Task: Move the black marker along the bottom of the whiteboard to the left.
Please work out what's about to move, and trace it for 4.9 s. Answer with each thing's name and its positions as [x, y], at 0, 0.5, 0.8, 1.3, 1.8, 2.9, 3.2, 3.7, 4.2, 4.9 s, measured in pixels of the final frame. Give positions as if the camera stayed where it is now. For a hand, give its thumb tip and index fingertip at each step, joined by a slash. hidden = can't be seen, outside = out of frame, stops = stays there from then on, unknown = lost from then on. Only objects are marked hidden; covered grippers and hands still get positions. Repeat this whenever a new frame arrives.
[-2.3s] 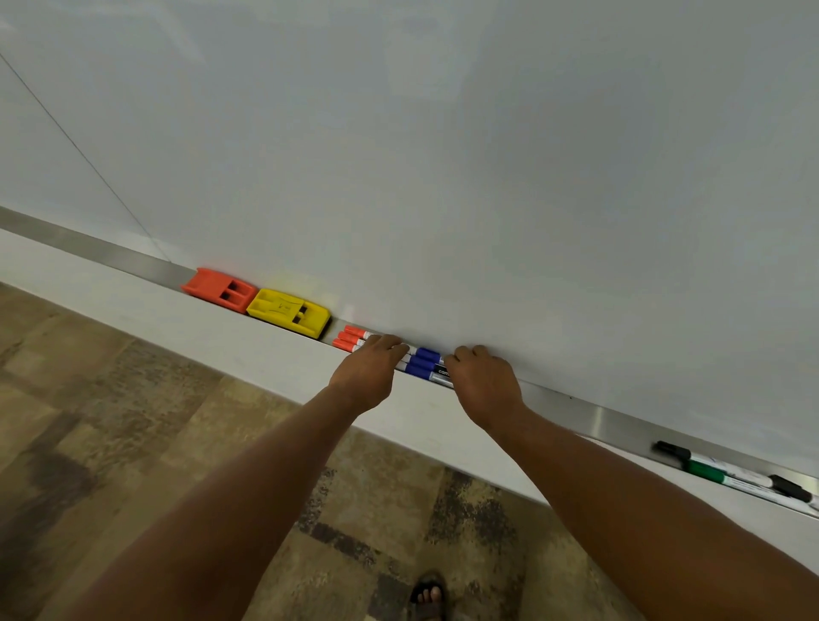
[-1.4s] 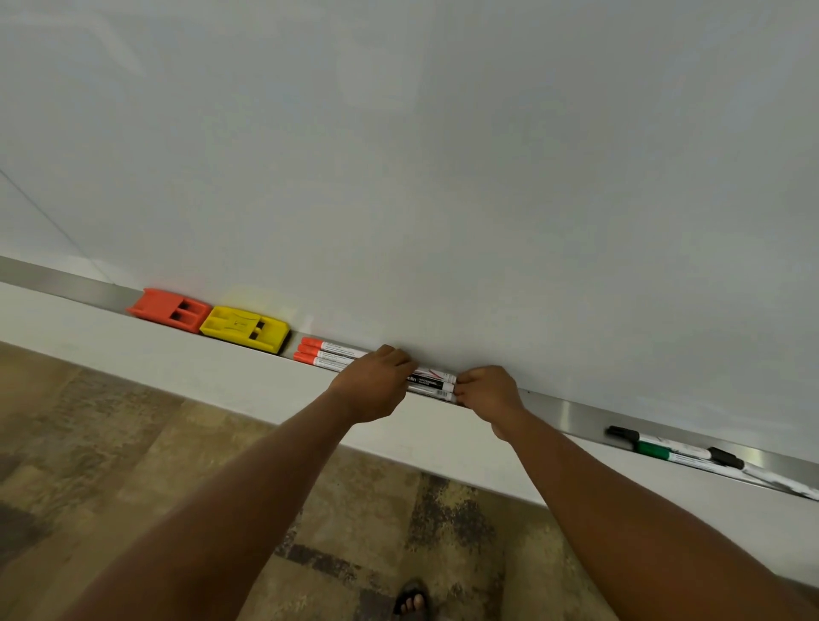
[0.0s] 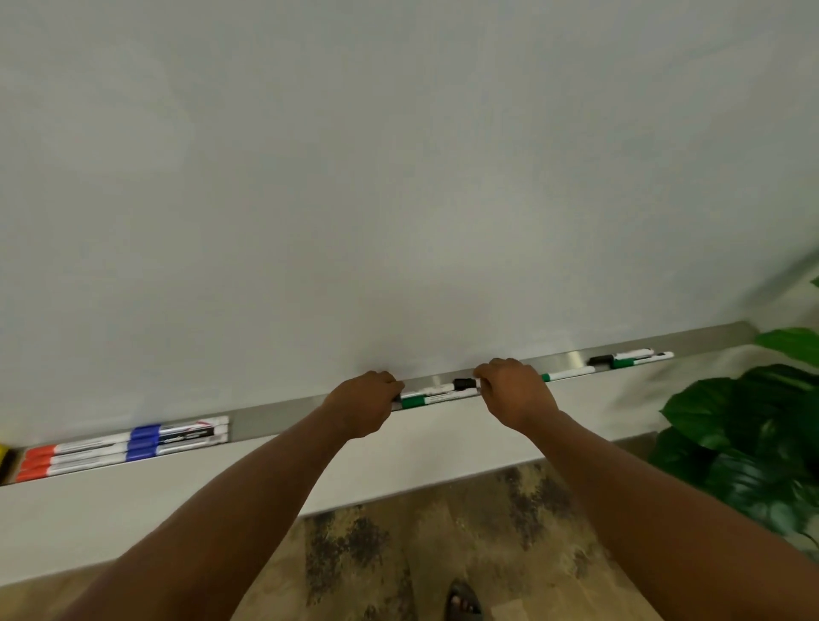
black-capped marker: [420, 392] [419, 389] [425, 374] [480, 363] [507, 369] [467, 372] [440, 378] [360, 402] [292, 425] [262, 431]
black-capped marker: [477, 383] [486, 380] [489, 381] [547, 367] [613, 345] [560, 345] [500, 351] [392, 366] [321, 390] [258, 410]
black-capped marker: [622, 357] [622, 357] [622, 357] [622, 357] [622, 357] [560, 342] [498, 348] [393, 362] [325, 386] [269, 405]
left hand: [391, 399]/[399, 389] [389, 400]/[405, 389] [408, 393]/[413, 372] [461, 383]/[467, 367] [487, 386]/[495, 372] [449, 389]/[455, 371] [420, 394]/[424, 377] [330, 416]/[342, 401] [254, 434]/[274, 420] [182, 446]/[211, 413]
right hand: [483, 379]/[475, 377] [502, 380]/[488, 371] [505, 383]/[491, 377] [548, 371]/[543, 362] [629, 355]/[615, 344] [581, 351]/[565, 344] [515, 353]/[503, 346] [406, 363]/[394, 357] [341, 389]/[328, 383] [285, 409]/[269, 403]

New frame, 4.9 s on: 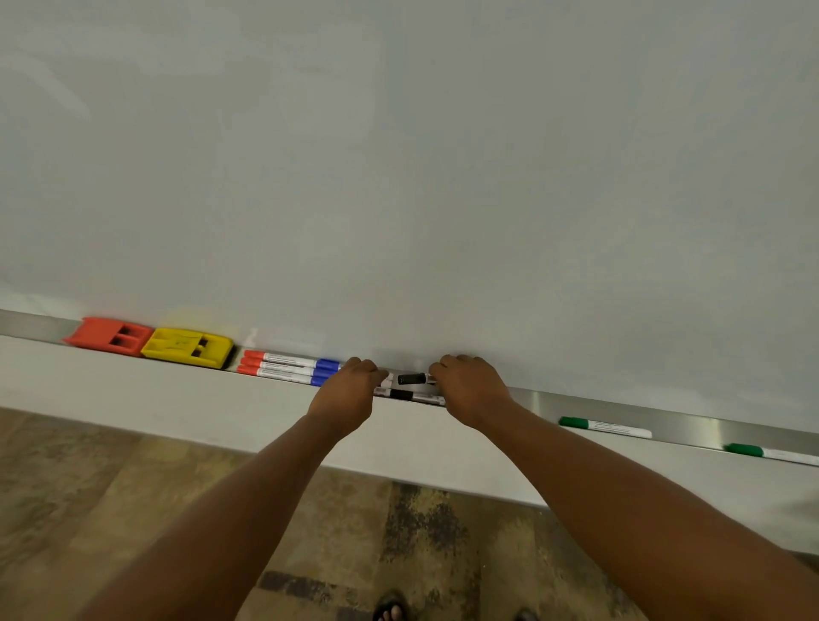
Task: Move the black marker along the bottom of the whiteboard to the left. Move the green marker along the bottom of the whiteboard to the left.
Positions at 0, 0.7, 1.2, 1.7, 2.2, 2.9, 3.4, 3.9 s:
black-capped marker: [430, 379] [420, 388] [424, 389] [439, 392] [438, 392] [421, 390] [409, 388] [409, 388]
black-capped marker: [431, 376] [415, 376] [424, 379] [435, 381] [439, 383] [408, 380] stops
green-capped marker: [776, 455] [776, 455] [776, 455] [776, 455] [776, 455] [776, 455] [776, 455] [754, 454]
left hand: [360, 388]/[385, 368] [351, 381]/[372, 367] [374, 390]/[379, 370] [380, 387]/[387, 369] [400, 389]/[411, 376] [488, 388]/[500, 377] [592, 398]/[598, 398] [620, 431]/[614, 428]
right hand: [452, 386]/[437, 376] [440, 388]/[421, 370] [447, 391]/[437, 379] [481, 391]/[479, 392] [480, 405]/[476, 399] [611, 402]/[600, 399] [767, 449]/[746, 432] [775, 456]/[760, 440]

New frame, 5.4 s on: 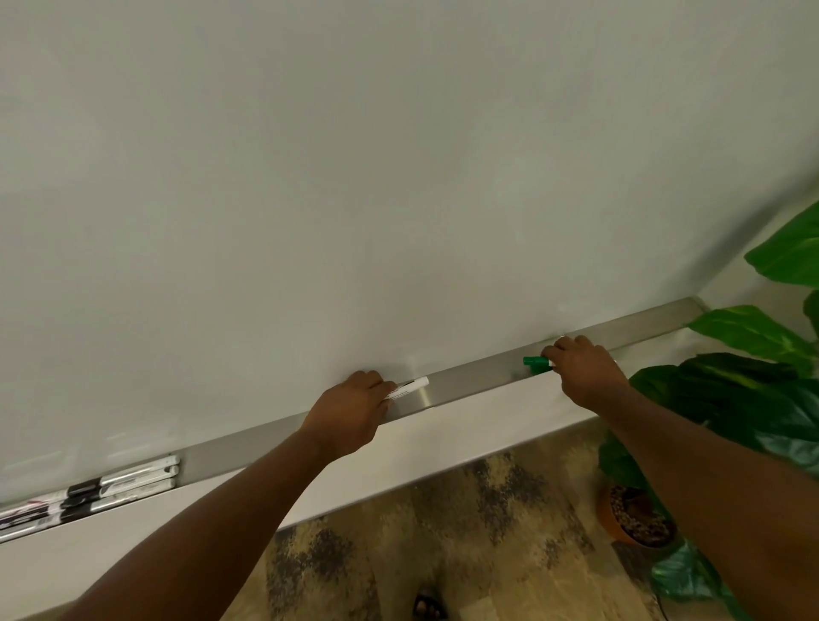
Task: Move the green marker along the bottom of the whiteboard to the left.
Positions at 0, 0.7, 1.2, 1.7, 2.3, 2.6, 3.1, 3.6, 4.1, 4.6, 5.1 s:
green-capped marker: [394, 393] [306, 430] [235, 461] [224, 466] [207, 472] [211, 472] [212, 471] [209, 473] [215, 469] stops
green-capped marker: [550, 361] [364, 394] [249, 432] [220, 444] [178, 471] [183, 458] [182, 459] [179, 463] [188, 461] stops
green-capped marker: [553, 366] [377, 398] [275, 431] [244, 442] [203, 466] [210, 460] [211, 460] [209, 462] [214, 460] stops
left hand: [385, 399]/[396, 385] [294, 434]/[306, 416] [220, 464]/[233, 450] [158, 477]/[188, 446] [117, 504]/[145, 459] [111, 503]/[141, 458] [118, 501]/[146, 458] [120, 496]/[145, 456] [149, 478]/[167, 453] [164, 475]/[186, 461] [169, 467]/[191, 451]
right hand: [564, 369]/[544, 347] [388, 404]/[363, 383] [292, 429]/[256, 409] [267, 439]/[245, 431] [228, 453]/[210, 450] [222, 452]/[214, 435] [232, 451]/[217, 439] [227, 451]/[219, 435] [283, 432]/[287, 442] [273, 439]/[275, 448] [276, 439]/[269, 446]

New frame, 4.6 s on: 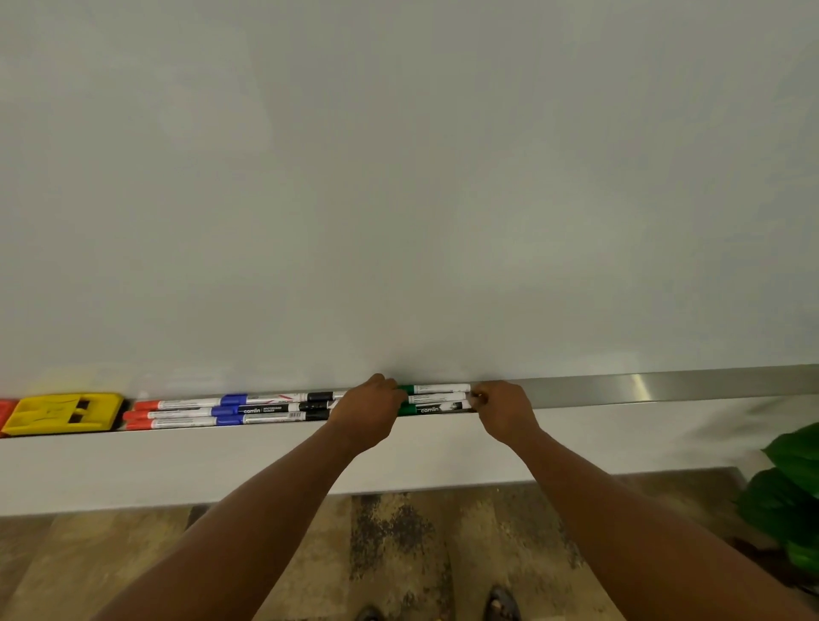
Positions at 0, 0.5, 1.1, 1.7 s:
right hand: [477, 397]/[473, 406] [479, 398]/[468, 402] [479, 399]/[465, 399] [484, 405]/[459, 393]

